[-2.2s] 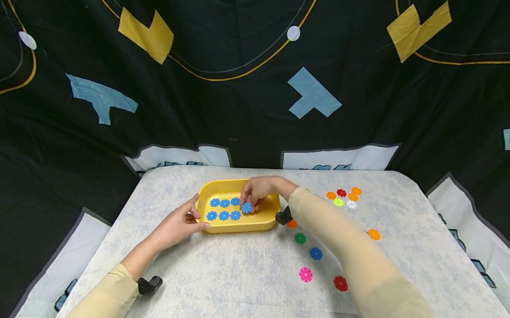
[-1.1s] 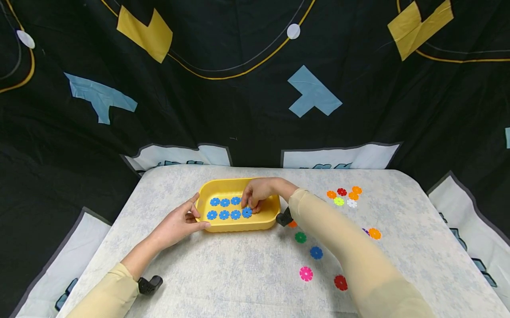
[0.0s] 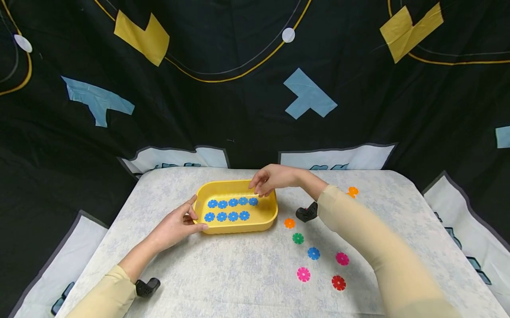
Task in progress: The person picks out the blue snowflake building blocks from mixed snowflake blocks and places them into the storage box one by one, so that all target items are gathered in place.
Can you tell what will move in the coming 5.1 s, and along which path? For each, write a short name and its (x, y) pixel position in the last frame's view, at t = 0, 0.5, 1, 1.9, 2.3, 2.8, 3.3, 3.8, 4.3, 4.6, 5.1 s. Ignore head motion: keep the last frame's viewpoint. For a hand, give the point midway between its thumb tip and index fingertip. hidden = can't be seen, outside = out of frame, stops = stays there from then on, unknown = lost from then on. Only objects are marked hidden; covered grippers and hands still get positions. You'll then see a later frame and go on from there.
right hand: (249, 191) (252, 190) (257, 192) (290, 214) (300, 221) (307, 233) (308, 244) (307, 250) stops

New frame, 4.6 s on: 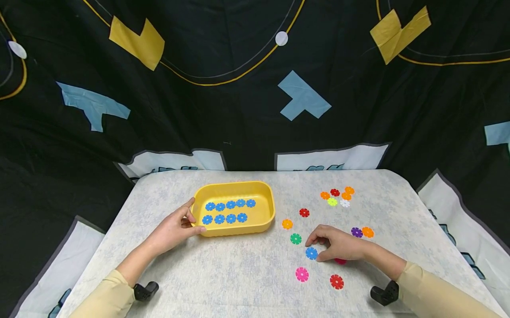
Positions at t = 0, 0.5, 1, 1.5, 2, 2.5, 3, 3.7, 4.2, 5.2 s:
blue snowflake block: (312, 253) (312, 253) (312, 253) (311, 254) (312, 254) (311, 255) (312, 251) (311, 248) (313, 241) (310, 221)
right hand: (305, 251) (305, 251) (305, 252) (305, 252) (305, 252) (305, 253) (305, 250) (304, 247) (305, 239) (302, 219)

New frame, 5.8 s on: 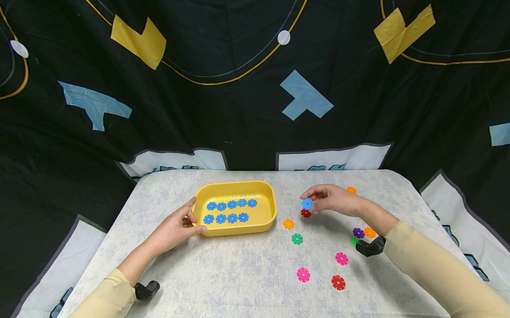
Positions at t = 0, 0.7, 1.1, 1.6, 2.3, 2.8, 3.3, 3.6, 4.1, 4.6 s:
blue snowflake block: (308, 204) (295, 192) (287, 188) (277, 186) (268, 186) (265, 186) (257, 188) (254, 189) (248, 194) (244, 200)
right hand: (301, 202) (288, 191) (280, 187) (272, 185) (262, 184) (259, 185) (251, 186) (248, 187) (242, 193) (238, 198)

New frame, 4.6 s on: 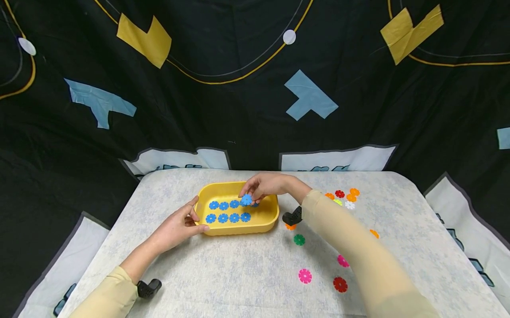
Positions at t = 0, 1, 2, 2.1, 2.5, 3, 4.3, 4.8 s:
blue snowflake block: (246, 200) (249, 208) (253, 209) (254, 209) (255, 212) (256, 214) stops
right hand: (241, 197) (243, 205) (248, 208) (248, 208) (250, 209) (251, 211) (249, 205) (244, 202)

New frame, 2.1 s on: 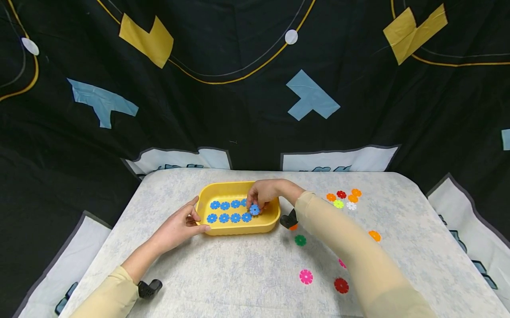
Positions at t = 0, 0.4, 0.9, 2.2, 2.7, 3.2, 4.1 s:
right hand: (249, 208) (251, 209) (252, 212) (250, 205) (246, 202) (253, 196) (280, 190)

